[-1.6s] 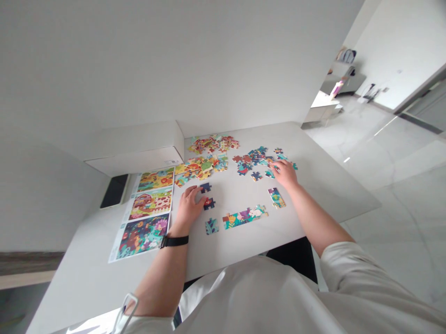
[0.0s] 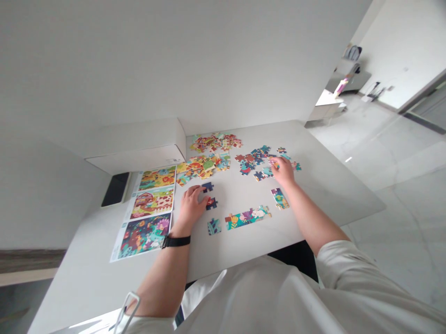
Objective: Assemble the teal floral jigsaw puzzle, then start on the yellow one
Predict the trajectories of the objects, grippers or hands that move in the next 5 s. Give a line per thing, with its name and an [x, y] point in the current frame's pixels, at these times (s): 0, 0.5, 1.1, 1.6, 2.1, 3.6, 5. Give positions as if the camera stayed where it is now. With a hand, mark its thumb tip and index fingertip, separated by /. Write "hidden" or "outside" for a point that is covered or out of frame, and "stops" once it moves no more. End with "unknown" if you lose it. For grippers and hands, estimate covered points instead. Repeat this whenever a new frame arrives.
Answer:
red and teal puzzle piece: [246, 167] [246, 167] [254, 165] [256, 163] [205, 180] [216, 190] [205, 201]
left hand: [206, 197]/[206, 189] [205, 193]/[207, 189] [236, 177]/[236, 169] [252, 163]/[247, 164] [203, 181]/[196, 183] [212, 191]/[209, 193] [204, 195]/[201, 194]
right hand: [272, 165]/[269, 161] [244, 163]/[242, 159] [256, 164]/[257, 163] [257, 163]/[259, 162] [254, 160]/[255, 159] [219, 193]/[220, 192] [215, 206]/[217, 205]

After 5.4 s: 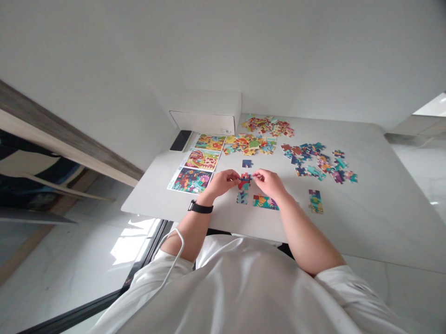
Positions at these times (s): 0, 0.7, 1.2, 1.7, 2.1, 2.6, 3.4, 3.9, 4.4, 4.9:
left hand: [241, 182]/[239, 181] [240, 185]/[240, 182] [242, 185]/[242, 181] [242, 186]/[245, 183] [242, 186]/[245, 182] [241, 187]/[245, 183] [241, 188]/[245, 183] [242, 189]/[246, 183] [242, 191]/[246, 184] [241, 196]/[248, 184]
right hand: [255, 179]/[252, 178] [254, 181]/[250, 179] [252, 183]/[246, 179] [252, 184]/[246, 178] [252, 183]/[245, 179] [251, 183]/[245, 179] [249, 186]/[246, 178] [248, 190]/[246, 178] [248, 186]/[245, 178] [251, 183]/[246, 177]

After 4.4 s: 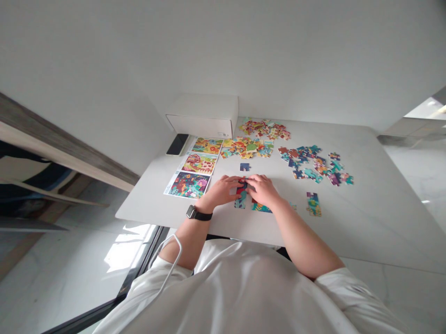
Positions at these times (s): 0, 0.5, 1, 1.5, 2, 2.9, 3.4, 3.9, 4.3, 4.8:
dark blue knobbed puzzle piece: [299, 174] [299, 174] [299, 174] [299, 174] [299, 174] [299, 174] [299, 173] [309, 175] hidden hidden
left hand: [240, 195]/[245, 187] [239, 200]/[246, 187] [242, 202]/[246, 186] [243, 172]/[243, 167] [242, 173]/[244, 168] [242, 165]/[242, 160] stops
right hand: [247, 189]/[243, 181] [249, 186]/[244, 180] [247, 188]/[243, 181] [252, 181]/[249, 175] [253, 180]/[250, 176] [301, 177]/[298, 172] [300, 176]/[298, 172] [306, 176]/[306, 172] [297, 166]/[293, 157] [300, 165]/[299, 165]

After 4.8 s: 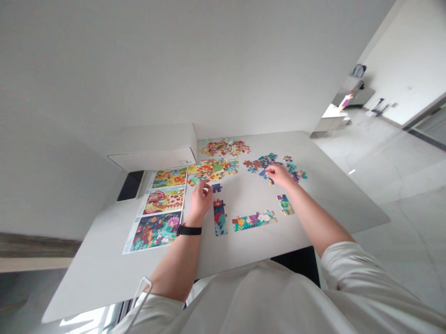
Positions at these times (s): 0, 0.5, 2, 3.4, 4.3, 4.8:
navy edge puzzle piece: [264, 173] [245, 177] [226, 187] stops
left hand: [210, 189]/[210, 182] [211, 193]/[214, 188] [216, 196]/[220, 192] [220, 197]/[222, 190] [218, 193]/[218, 186] [207, 189]/[206, 184]
right hand: [266, 174]/[265, 173] [247, 177]/[250, 178] [228, 190]/[223, 187] [231, 190]/[228, 186] [252, 188]/[247, 182] [289, 187]/[285, 186]

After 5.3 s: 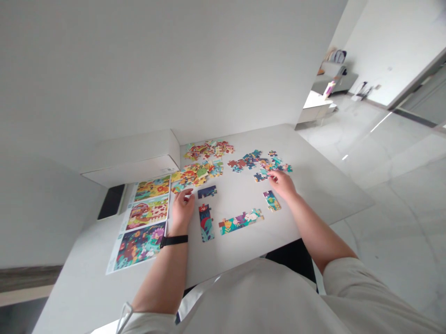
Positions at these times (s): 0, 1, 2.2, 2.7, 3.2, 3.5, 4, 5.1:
light teal patterned puzzle piece: [266, 173] [235, 187] [223, 221] [216, 225] [217, 229] stops
left hand: [192, 196]/[192, 191] [188, 195]/[191, 190] [208, 236]/[212, 228] [208, 237]/[215, 228] [208, 236]/[215, 230] [211, 236]/[215, 230] [209, 237]/[214, 230] [216, 239]/[220, 230]
right hand: [270, 178]/[266, 176] [238, 189]/[235, 186] [222, 221]/[220, 221] [218, 224]/[215, 227] [230, 227]/[223, 222] [234, 226]/[226, 226] [238, 226]/[231, 225] [234, 228]/[227, 229]

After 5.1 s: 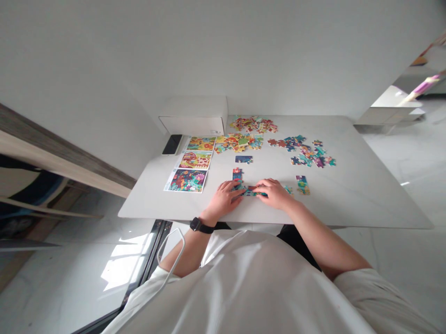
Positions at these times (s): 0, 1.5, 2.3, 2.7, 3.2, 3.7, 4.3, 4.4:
left hand: [241, 197]/[247, 192] [240, 196]/[246, 190] [241, 197]/[248, 190] [240, 199]/[246, 191] [244, 182]/[247, 178] [223, 149]/[224, 147] [240, 164]/[241, 160] [240, 164]/[241, 160]
right hand: [258, 195]/[252, 194] [302, 194]/[297, 192] [297, 194]/[293, 194] [296, 195]/[292, 194] [299, 182]/[294, 181] [307, 157]/[302, 156] [296, 164]/[293, 163] [297, 163]/[293, 162]

